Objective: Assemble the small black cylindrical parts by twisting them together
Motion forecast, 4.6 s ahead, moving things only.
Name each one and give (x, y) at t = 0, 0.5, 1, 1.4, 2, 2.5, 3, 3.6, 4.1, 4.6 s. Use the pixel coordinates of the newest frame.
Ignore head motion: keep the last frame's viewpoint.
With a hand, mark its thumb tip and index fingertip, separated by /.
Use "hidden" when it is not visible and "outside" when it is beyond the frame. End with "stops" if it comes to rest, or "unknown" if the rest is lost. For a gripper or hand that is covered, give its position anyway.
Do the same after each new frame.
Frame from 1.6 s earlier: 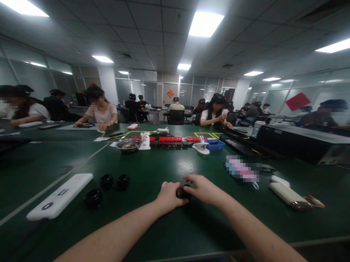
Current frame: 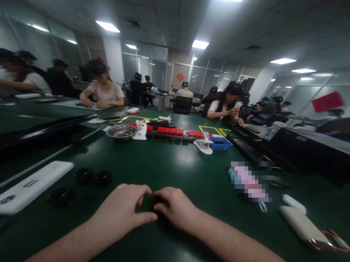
black cylindrical part: (159, 202) (98, 198) (90, 195) (125, 183) (161, 171) (183, 164) (182, 164) (182, 168) (179, 169) (183, 167)
black cylindrical part: (62, 197) (62, 197) (71, 191) (107, 182) (148, 172) (174, 165) stops
black cylindrical part: (85, 176) (85, 176) (85, 176) (107, 163) (175, 156) (175, 156) (171, 155) (147, 178) (152, 191) (160, 191)
black cylindrical part: (102, 179) (102, 179) (99, 178) (112, 166) (182, 157) stops
left hand: (153, 215)/(151, 198) outside (54, 174)/(72, 169) (107, 162)/(108, 157) (174, 158)/(173, 152) (166, 158)/(170, 151) (172, 160)/(170, 155) (150, 187)/(147, 175) (156, 204)/(151, 187) (166, 203)/(164, 186)
right hand: (156, 207)/(152, 196) (86, 203)/(97, 191) (103, 174)/(114, 168) (116, 159)/(122, 155) (181, 152)/(184, 150) (189, 154)/(190, 152) (189, 155)/(190, 153) (183, 162)/(181, 160) (173, 171)/(180, 155) (165, 180)/(168, 177)

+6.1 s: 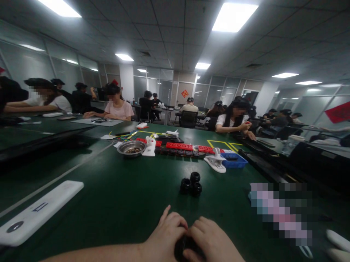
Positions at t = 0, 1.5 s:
right hand: (189, 254)/(186, 243) outside/(181, 244)

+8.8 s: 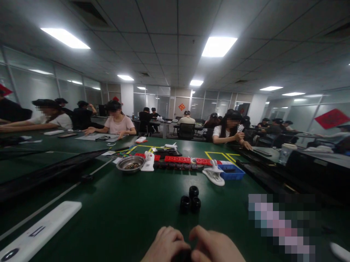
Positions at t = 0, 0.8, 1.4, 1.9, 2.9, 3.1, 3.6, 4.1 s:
black cylindrical part: (185, 256) outside outside outside outside outside outside outside
left hand: outside/(189, 251) outside (144, 188)/(133, 164) (166, 234)/(166, 206) outside/(180, 220) outside/(180, 218) outside/(186, 259) outside/(186, 258)

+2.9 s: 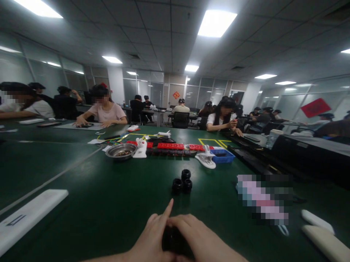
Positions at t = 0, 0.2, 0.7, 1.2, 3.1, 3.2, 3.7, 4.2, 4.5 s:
left hand: (174, 254)/(171, 198) (175, 254)/(171, 197) (178, 259)/(176, 231) (179, 260)/(176, 230) unknown
right hand: (176, 252)/(167, 224) (174, 242)/(175, 227) (175, 245)/(171, 229) (174, 248)/(167, 225) (187, 202)/(184, 193) (188, 202)/(184, 194) (172, 239)/(177, 209) (172, 247)/(172, 227) (174, 247)/(172, 223)

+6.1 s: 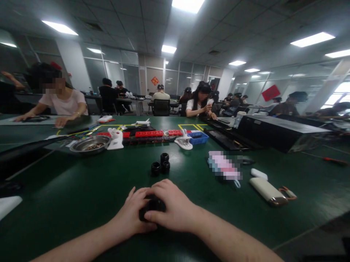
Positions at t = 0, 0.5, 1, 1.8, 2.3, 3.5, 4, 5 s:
left hand: (153, 225)/(159, 199) (152, 224)/(158, 200) (152, 222)/(154, 205) (153, 225)/(153, 205) (155, 229)/(150, 206) (153, 230)/(150, 206) (151, 231)/(149, 207) (152, 222)/(152, 203)
right hand: (145, 222)/(144, 201) (143, 220)/(151, 197) (145, 217)/(152, 198) (146, 218)/(146, 194) (149, 211)/(147, 197) (147, 215)/(148, 196) (151, 207)/(151, 188) (152, 213)/(145, 193)

